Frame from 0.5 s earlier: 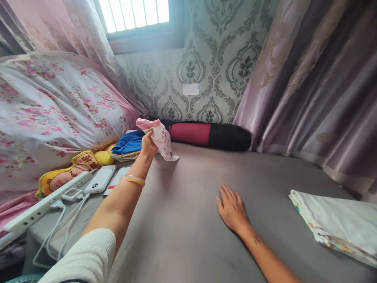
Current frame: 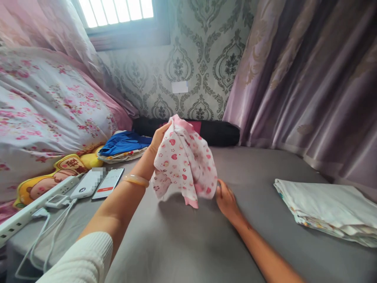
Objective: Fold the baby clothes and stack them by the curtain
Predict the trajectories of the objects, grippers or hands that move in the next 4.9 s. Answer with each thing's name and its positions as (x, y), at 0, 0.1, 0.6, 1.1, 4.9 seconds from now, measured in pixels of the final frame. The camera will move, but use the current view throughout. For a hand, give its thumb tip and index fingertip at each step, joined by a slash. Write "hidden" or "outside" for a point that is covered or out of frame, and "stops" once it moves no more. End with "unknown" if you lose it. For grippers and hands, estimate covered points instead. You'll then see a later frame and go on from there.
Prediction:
white and pink heart-print baby top: (184, 161) (185, 173) (194, 194) (196, 193) (201, 164)
left hand: (173, 121)/(178, 125) (182, 126)/(187, 129) (197, 151)/(211, 161) (194, 155)/(196, 154) (178, 117)/(177, 115)
right hand: (219, 188)/(216, 180) (223, 183)/(219, 179) (221, 170)/(210, 174) (222, 164)/(220, 166) (250, 131)/(241, 131)

